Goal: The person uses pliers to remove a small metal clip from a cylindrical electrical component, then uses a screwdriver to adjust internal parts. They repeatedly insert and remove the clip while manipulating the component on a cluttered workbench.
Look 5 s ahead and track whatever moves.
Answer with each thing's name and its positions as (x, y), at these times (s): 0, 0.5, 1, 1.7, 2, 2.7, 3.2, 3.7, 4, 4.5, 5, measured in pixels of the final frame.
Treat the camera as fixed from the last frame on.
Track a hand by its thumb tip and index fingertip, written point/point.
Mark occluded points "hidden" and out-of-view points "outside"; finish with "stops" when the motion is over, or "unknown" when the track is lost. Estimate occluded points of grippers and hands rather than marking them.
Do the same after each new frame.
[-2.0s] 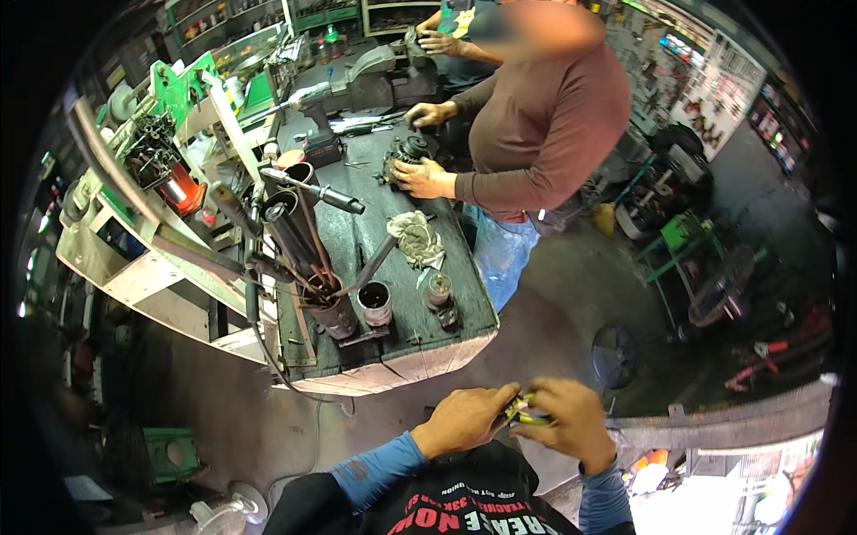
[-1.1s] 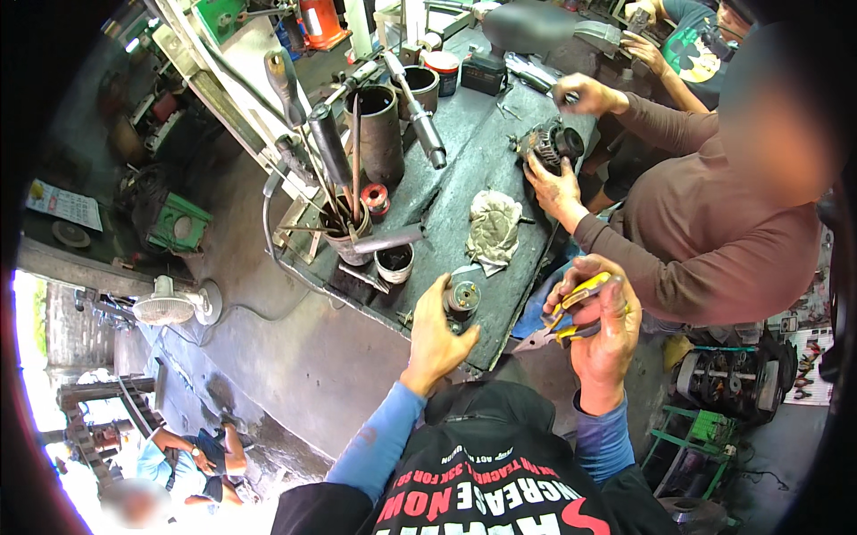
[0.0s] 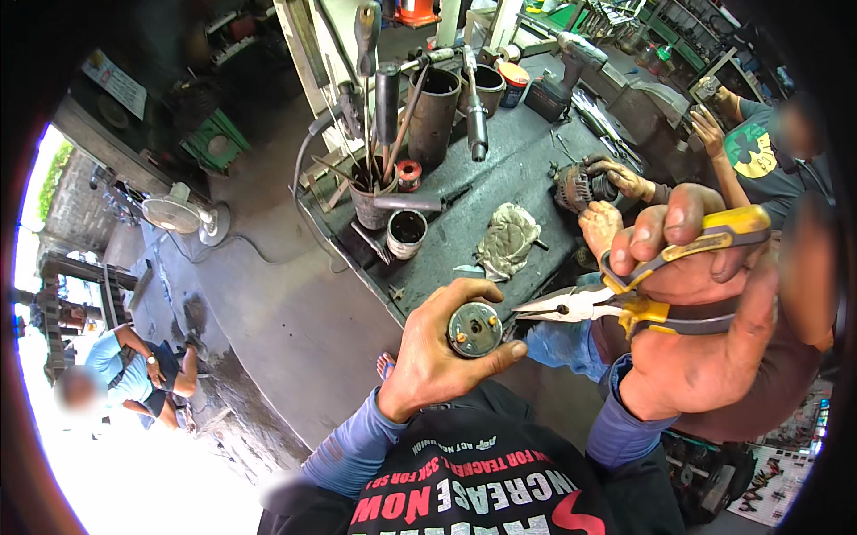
yellow-handled long-nose pliers: (643, 292) (589, 335) (578, 334) (572, 325) (568, 323) (598, 332) (563, 336) (564, 342) (552, 338) (546, 345) (577, 264)
cylindrical metal solenoid: (474, 330) (451, 360) (447, 356) (449, 353) (451, 352) (458, 347) (460, 344) (462, 345) (468, 347) (473, 346) (444, 346)
left hand: (514, 352)/(492, 300) (505, 374)/(483, 326) (497, 369)/(477, 324) (497, 365)/(479, 321) (496, 363)/(480, 320) (499, 358)/(485, 316) (497, 358)/(489, 312) (492, 360)/(487, 312) (496, 360)/(494, 313) (501, 363)/(497, 316) (494, 363)/(468, 317)
right hand: (784, 273)/(725, 283) (805, 319)/(745, 309) (801, 304)/(740, 223) (795, 273)/(723, 312) (797, 272)/(727, 305) (816, 326)/(757, 184) (796, 298)/(740, 270) (789, 286)/(725, 333) (798, 271)/(710, 313) (801, 272)/(710, 332) (567, 220)/(577, 223)

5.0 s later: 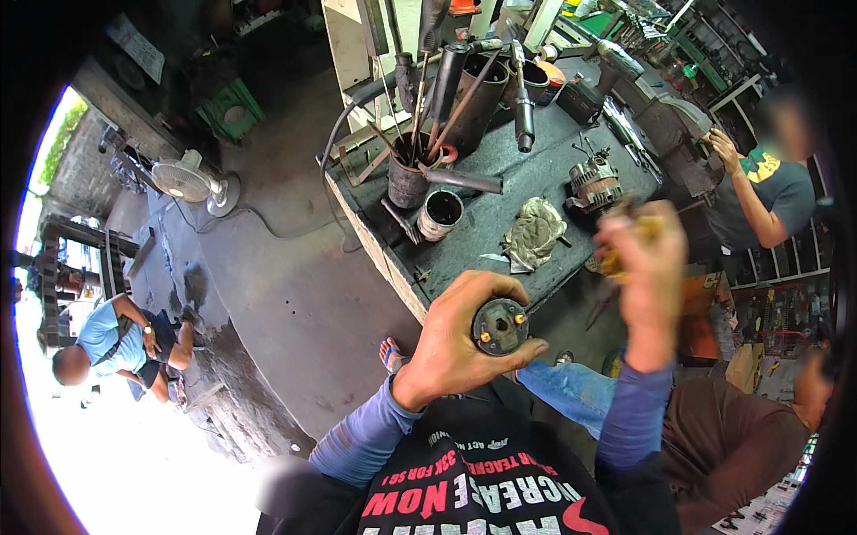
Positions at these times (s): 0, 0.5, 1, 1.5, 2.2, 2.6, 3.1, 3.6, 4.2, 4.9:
yellow-handled long-nose pliers: (620, 261) (496, 249) (513, 259) stops
cylindrical metal solenoid: (499, 326) (502, 314) (510, 290) (511, 285) (499, 289) stops
dirty white rag: (533, 234) (533, 234) (533, 234) (533, 234) (533, 234) (537, 224) (535, 179) stops
flat blade tool with dark handle: (494, 258) hidden hidden hidden hidden hidden (535, 258) (529, 259) stops
left hand: (537, 349)/(518, 301) (532, 336)/(512, 292) (521, 302)/(516, 275) (510, 299)/(511, 268) (462, 311)/(458, 274) (465, 282)/(474, 253) (479, 293)/(486, 257) (505, 307)/(505, 271) stops
right hand: (615, 219)/(621, 223) (492, 259)/(503, 241) (520, 300)/(519, 286) (514, 299)/(517, 283) (547, 296)/(550, 288) (535, 251)/(527, 234) (530, 264)/(528, 257) (522, 269)/(524, 261) stops

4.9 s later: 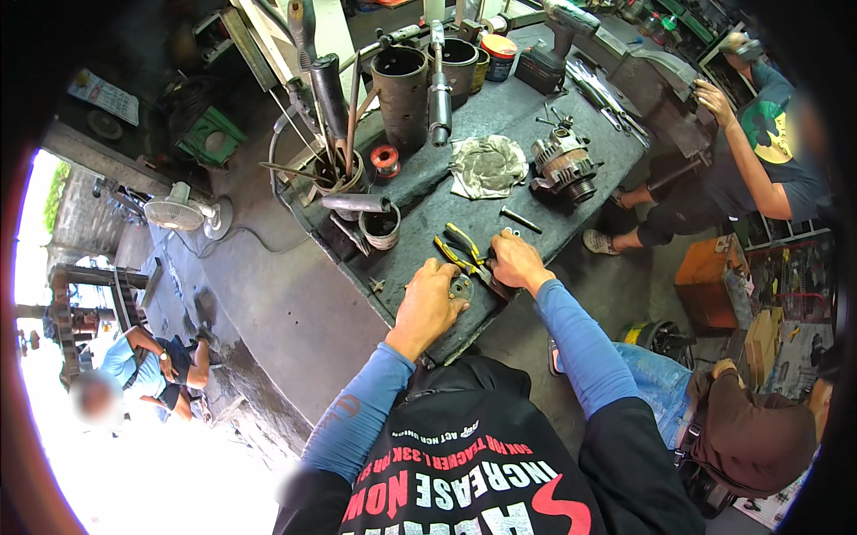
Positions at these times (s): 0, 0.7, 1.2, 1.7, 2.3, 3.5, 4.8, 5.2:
flat blade tool with dark handle: (490, 253) (491, 243) (498, 316) (487, 304) (484, 305) (484, 306) (484, 303) (476, 297)
right hand: (493, 263)/(497, 252) (494, 245)/(496, 239) (491, 315)/(495, 314) (480, 307)/(482, 302) (478, 305)/(479, 303) (480, 307)/(481, 299) stops

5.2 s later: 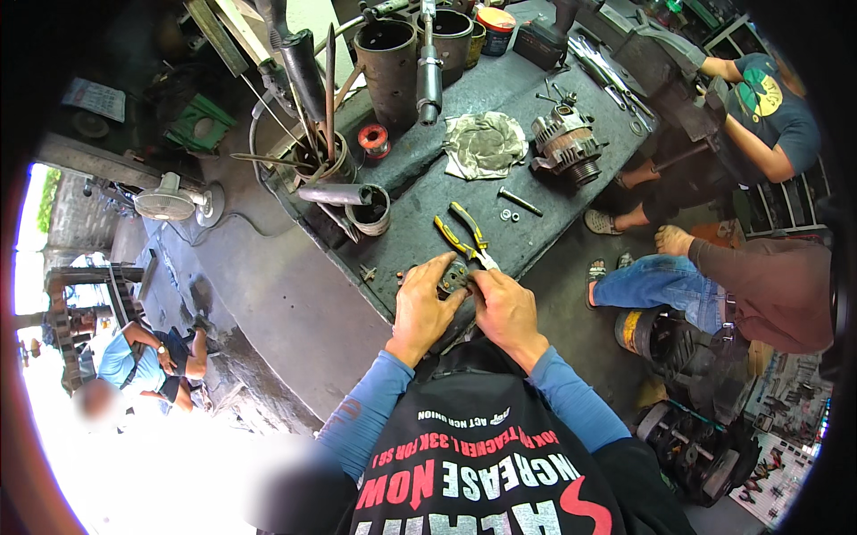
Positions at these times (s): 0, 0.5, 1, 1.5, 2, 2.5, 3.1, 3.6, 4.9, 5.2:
flat blade tool with dark handle: (473, 284) (481, 290) (485, 288) (486, 291) (480, 291) (480, 292) (478, 295) (477, 294) (478, 295) (482, 299)
left hand: (463, 294)/(452, 257) (463, 296)/(455, 276) (464, 295)/(455, 277) (464, 296)/(448, 262) (461, 294)/(448, 266) stops
right hand: (474, 289)/(475, 280) (475, 291)/(479, 286) (480, 292)/(483, 287) (477, 293)/(478, 287) (473, 292)/(474, 288) (471, 293)/(472, 293) stops

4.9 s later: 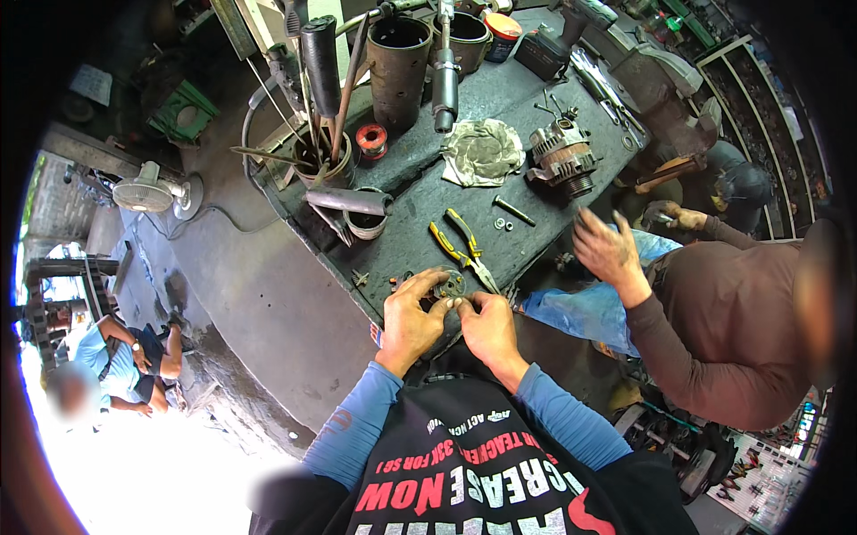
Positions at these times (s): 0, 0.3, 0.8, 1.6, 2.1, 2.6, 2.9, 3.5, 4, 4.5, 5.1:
right hand: (457, 299)/(461, 303) (460, 305)/(462, 306) (456, 301)/(457, 309) (450, 296)/(454, 313) (452, 300)/(451, 312) (466, 292)/(471, 288) (462, 292)/(471, 292) (473, 293)/(471, 286) (472, 268)/(462, 263) (466, 266)/(457, 265) (464, 263)/(456, 260)

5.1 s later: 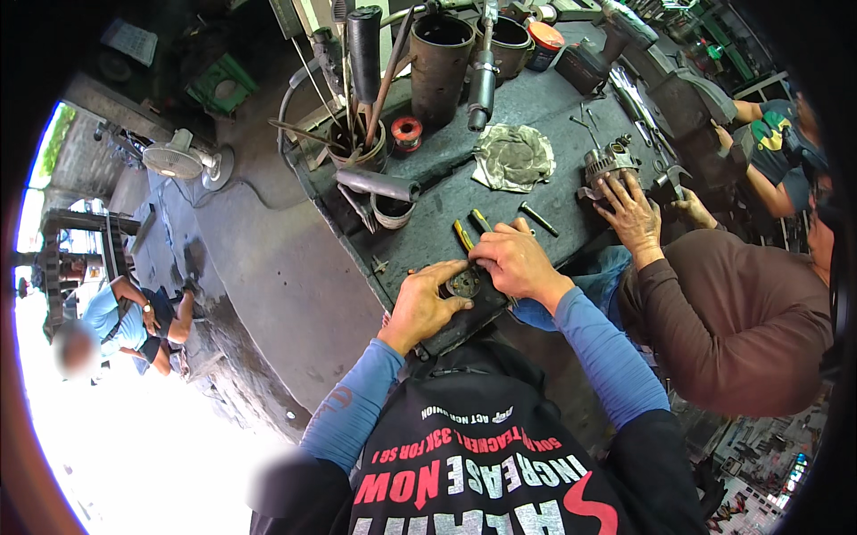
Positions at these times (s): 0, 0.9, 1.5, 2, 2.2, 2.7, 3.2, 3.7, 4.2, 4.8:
cylindrical metal solenoid: (463, 284) (462, 281) (462, 274) (479, 279) (474, 308) (472, 294) (474, 287) (442, 283) (438, 295) (477, 290)
flat blade tool with dark handle: hidden hidden (533, 273) (530, 285) (529, 289) (525, 301) (544, 324) (560, 291) (543, 326) (532, 323)
left hand: (467, 306)/(462, 264) (467, 305)/(461, 264) (478, 291)/(458, 253) (452, 246)/(471, 254) (445, 267)/(472, 278) (491, 307)/(473, 273) (488, 299)/(475, 267) (411, 252)/(430, 254) (410, 263)/(439, 275) (490, 301)/(480, 271)
right hand: (483, 264)/(476, 261) (479, 267)/(474, 264) (521, 270)/(518, 260) (475, 285)/(477, 264) (472, 306)/(475, 281) (524, 319)/(520, 292) (536, 315)/(522, 307) (547, 284)/(541, 273) (523, 326)/(529, 306) (514, 320)/(513, 312)

